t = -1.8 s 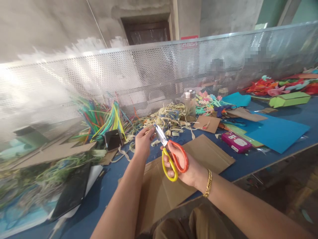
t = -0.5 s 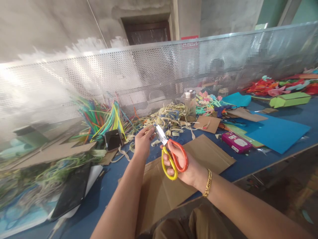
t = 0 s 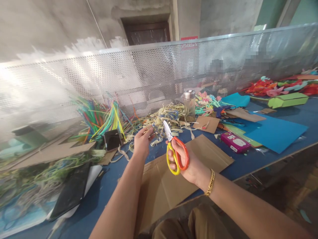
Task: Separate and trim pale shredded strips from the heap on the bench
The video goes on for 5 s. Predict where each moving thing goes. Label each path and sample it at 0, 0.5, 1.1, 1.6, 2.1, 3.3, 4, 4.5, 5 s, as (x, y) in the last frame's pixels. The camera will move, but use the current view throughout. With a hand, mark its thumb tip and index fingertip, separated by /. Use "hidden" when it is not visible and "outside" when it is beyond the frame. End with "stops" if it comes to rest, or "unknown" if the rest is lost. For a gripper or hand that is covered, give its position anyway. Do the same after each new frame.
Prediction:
red and yellow scissors: (172, 145) (198, 153) (205, 148) (205, 148) (205, 148) (205, 148) (205, 148) (196, 154) (196, 153)
small pale husk strip: (151, 129) (151, 130) (152, 128) (157, 128) (162, 124) (152, 130) (155, 132) (150, 132) (151, 131)
left hand: (154, 129)/(152, 129) (155, 128)/(152, 131) (153, 127)/(151, 130) (156, 130)/(154, 129) (147, 127)/(146, 129) (149, 129)/(147, 127) (160, 137)/(158, 132) (153, 131)/(150, 131) (152, 131)/(150, 128)
right hand: (173, 139)/(168, 145) (198, 154)/(198, 148) (163, 131)/(163, 127) (157, 126)/(159, 128) (161, 124)/(162, 124) (164, 126)/(160, 116) (159, 131)/(158, 131) (198, 149)/(194, 147) (204, 155)/(193, 142)

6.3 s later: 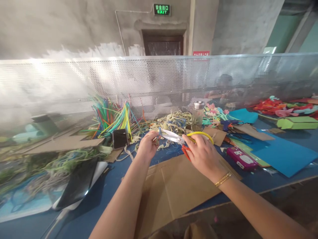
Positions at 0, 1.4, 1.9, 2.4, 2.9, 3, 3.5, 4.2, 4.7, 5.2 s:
red and yellow scissors: (187, 142) (193, 139) (209, 161) (212, 161) stops
small pale husk strip: (158, 135) (159, 135) (157, 135) (156, 132) (165, 131) (166, 131) (170, 132) (169, 136) (168, 139) (165, 140)
left hand: (159, 134)/(156, 132) (161, 134)/(157, 132) (158, 132)/(156, 130) (160, 132)/(155, 128) (167, 137)/(164, 127) (165, 136)/(162, 127) (169, 139)/(166, 140) (168, 138)/(166, 141) (153, 126)/(150, 124) (96, 167)/(75, 172)
right hand: (188, 148)/(183, 136) (196, 146)/(193, 133) (211, 164)/(204, 156) (182, 148)/(175, 141) (164, 130)/(165, 132) (166, 130)/(167, 132) (170, 130)/(171, 129) (167, 136)/(170, 135) (165, 140)/(167, 137) (162, 143)/(163, 138)

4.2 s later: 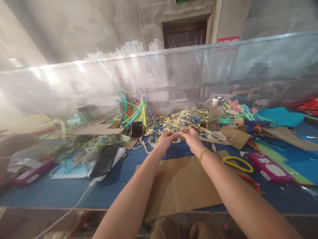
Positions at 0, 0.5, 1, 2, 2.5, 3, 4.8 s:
left hand: (179, 134)/(177, 137) (165, 121)/(162, 119) (116, 152)/(102, 153) (106, 151)/(96, 152) (92, 160)/(84, 154) (88, 165)/(77, 154) unknown
right hand: (179, 132)/(182, 131) (176, 136)/(179, 132) (173, 138)/(175, 133) (174, 138)/(176, 133) (174, 138)/(177, 133) (174, 138)/(178, 134) (174, 140)/(177, 136)

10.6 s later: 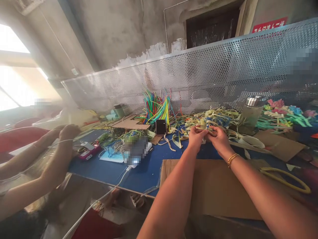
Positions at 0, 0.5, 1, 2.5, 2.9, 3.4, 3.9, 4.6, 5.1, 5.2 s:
left hand: (209, 129)/(201, 127) (203, 126)/(196, 127) (204, 127)/(198, 130) (204, 128)/(201, 133) (208, 128)/(204, 133) stops
right hand: (204, 133)/(209, 127) (202, 134)/(202, 136) (202, 134)/(202, 136) (204, 132)/(204, 134) stops

